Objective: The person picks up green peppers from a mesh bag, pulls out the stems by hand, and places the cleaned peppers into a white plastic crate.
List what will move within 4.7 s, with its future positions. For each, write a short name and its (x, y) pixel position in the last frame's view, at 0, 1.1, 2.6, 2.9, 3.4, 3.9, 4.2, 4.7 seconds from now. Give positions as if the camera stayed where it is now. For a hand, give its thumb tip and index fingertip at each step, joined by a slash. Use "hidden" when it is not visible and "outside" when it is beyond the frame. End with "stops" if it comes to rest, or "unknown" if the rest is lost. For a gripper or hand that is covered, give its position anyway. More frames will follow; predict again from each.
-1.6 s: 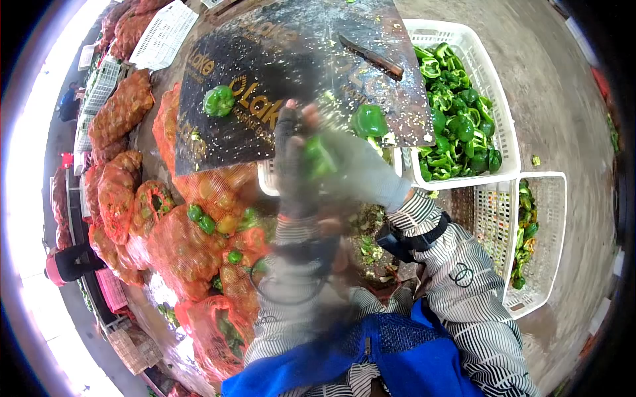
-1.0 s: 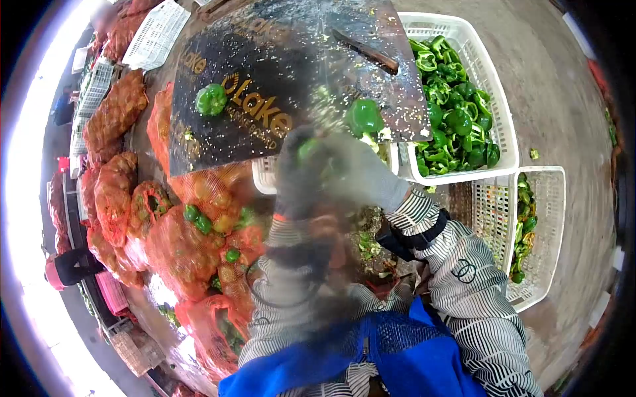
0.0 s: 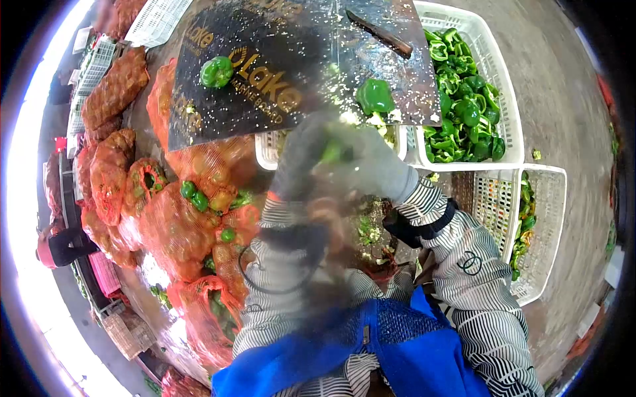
green pepper half: (333, 150) (319, 138) hidden hidden hidden hidden hidden hidden
green pepper half: (375, 96) (375, 96) (353, 91) (339, 104) (336, 115) (290, 119) (320, 132) (322, 122)
left hand: (335, 142)/(335, 119) (290, 103)/(331, 102) (336, 66)/(360, 55) (337, 83)/(349, 71) (345, 102)/(339, 88) (255, 104)/(293, 87) (289, 108)/(315, 91) (309, 109)/(318, 87)
right hand: (319, 173)/(334, 149) (328, 142)/(315, 133) (390, 96)/(385, 76) (364, 113)/(366, 83) (361, 108)/(358, 95) (362, 101)/(363, 93) (341, 123)/(345, 118) (361, 117)/(362, 109)

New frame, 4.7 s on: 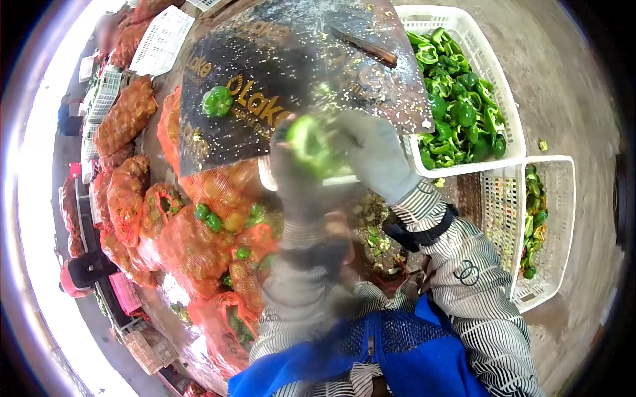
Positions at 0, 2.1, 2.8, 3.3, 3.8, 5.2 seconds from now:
green pepper half: (312, 144) (470, 56) stops
green bell pepper: (217, 101) (325, 96) (331, 102) (324, 88) (332, 104) (332, 90)
green pepper half: hidden hidden hidden (250, 101) (213, 135) (264, 142)
left hand: (284, 139)/(297, 115) (342, 110)/(311, 66) (356, 119)/(309, 77) (257, 105)/(259, 82) (202, 129)/(211, 118) (233, 136)/(255, 104)
right hand: (338, 138)/(338, 130) (333, 94)/(331, 69) (335, 92)/(330, 77) (329, 89)/(331, 68) (334, 103)/(320, 71) (340, 154)/(334, 123)

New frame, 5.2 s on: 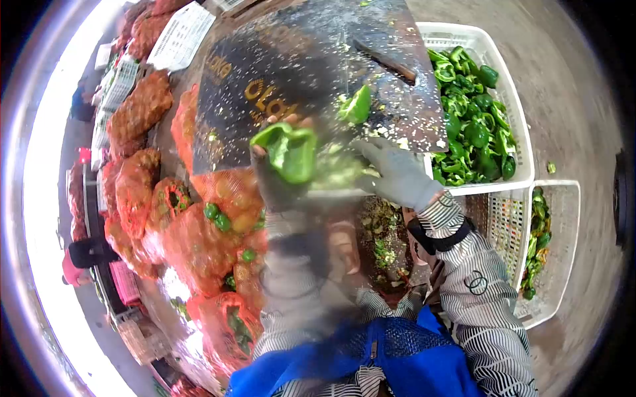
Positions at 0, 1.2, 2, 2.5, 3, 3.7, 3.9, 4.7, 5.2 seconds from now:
green bell pepper: (355, 106) (405, 103) (372, 124) (348, 148) (363, 143) (381, 112) (368, 123) hidden hidden
left hand: (257, 143)/(279, 114) (400, 126)/(398, 100) (352, 147)/(339, 131) (358, 150)/(357, 135) (378, 162)/(374, 143) (351, 137)/(337, 121) (373, 134)/(367, 118) (236, 246)/(225, 234) (281, 273)/(271, 266)
right hand: (359, 169)/(354, 138) (416, 109)/(416, 90) (389, 134)/(386, 109) (361, 156)/(362, 116) (372, 155)/(358, 132) (389, 124)/(386, 106) (380, 145)/(379, 113) (429, 141)/(426, 120) (346, 225)/(346, 219)

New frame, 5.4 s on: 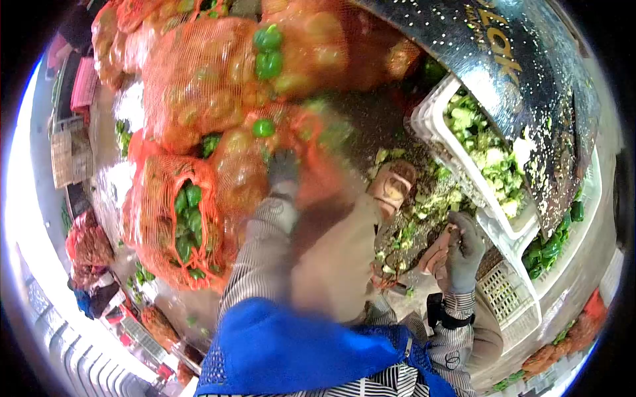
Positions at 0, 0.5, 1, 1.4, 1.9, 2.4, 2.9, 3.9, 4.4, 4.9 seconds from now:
whole green bell pepper: (284, 157) (441, 131) (553, 121) (563, 130) stops
whole green bell pepper: (267, 39) (267, 39) (274, 33) (498, 23) (514, 60) hidden hidden hidden (578, 126) hidden
whole green bell pepper: (268, 64) (268, 64) (268, 64) (268, 64) (270, 56) (495, 46) (524, 59) stops
whole green bell pepper: (263, 128) (263, 128) (263, 128) (263, 128) (263, 128) (263, 128) (266, 113) (427, 47) (501, 38) (501, 38)
left hand: (298, 166)/(292, 148) (437, 157)/(449, 97) (282, 32)/(266, 20) (459, 44)/(466, 6) (281, 58)/(269, 45) (456, 66)/(456, 32) (283, 109)/(268, 101) (185, 247)/(171, 240) (188, 245)/(174, 243) (525, 143)/(534, 104)
right hand: (457, 224)/(456, 210) (462, 142)/(479, 105) (552, 117)/(575, 102) (501, 30)/(510, 7) (516, 62)/(515, 46) (497, 35)/(496, 17) (529, 50)/(535, 41) (503, 64)/(507, 40) (491, 269)/(504, 249) (548, 180)/(567, 150)

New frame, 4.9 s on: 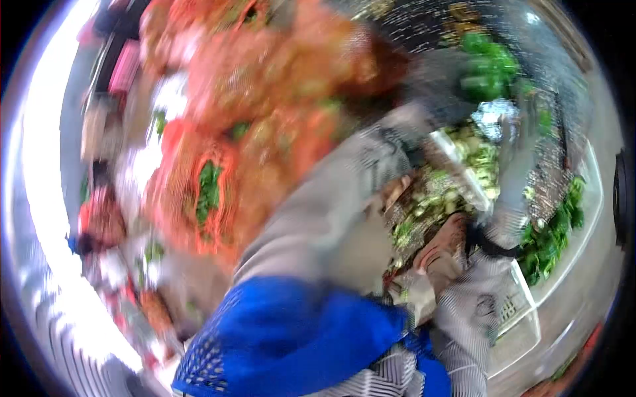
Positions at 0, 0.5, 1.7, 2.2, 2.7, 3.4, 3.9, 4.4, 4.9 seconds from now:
whole green bell pepper: (484, 79) (508, 100) hidden hidden hidden hidden hidden hidden hidden
whole green bell pepper: hidden hidden hidden hidden (213, 216) (466, 80) (485, 77) (484, 83) (484, 83)
left hand: (467, 103)/(468, 72) (213, 157)/(206, 157) (274, 126)/(274, 114) (197, 243)/(196, 235) (220, 220)/(200, 206) (463, 79)/(460, 52) (223, 182)/(218, 181) (410, 73)/(407, 56) (254, 107)/(253, 101)
right hand: (494, 130)/(508, 102) (506, 101)/(514, 80) (506, 88)/(508, 69) (504, 94)/(509, 74) (494, 86)/(512, 69) (497, 89)/(496, 66) (495, 86)/(503, 63) (501, 85)/(506, 63) (512, 91)/(513, 73)

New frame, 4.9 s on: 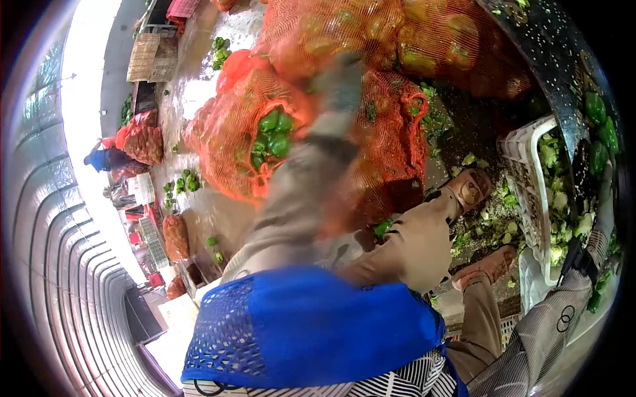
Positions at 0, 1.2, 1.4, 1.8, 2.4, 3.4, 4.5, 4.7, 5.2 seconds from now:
whole green bell pepper: hidden (452, 99) (591, 119) (593, 175) stops
whole green bell pepper: hidden hidden hidden hidden hidden (502, 117) (598, 155) (593, 155) (603, 155)
left hand: (365, 65)/(362, 57) (457, 125)/(436, 78) (576, 145)/(575, 101) (575, 141)/(580, 111) (291, 110)/(278, 100) (479, 139)/(493, 98) (590, 177)/(603, 126) (586, 176)/(595, 125) (600, 164)/(601, 143)

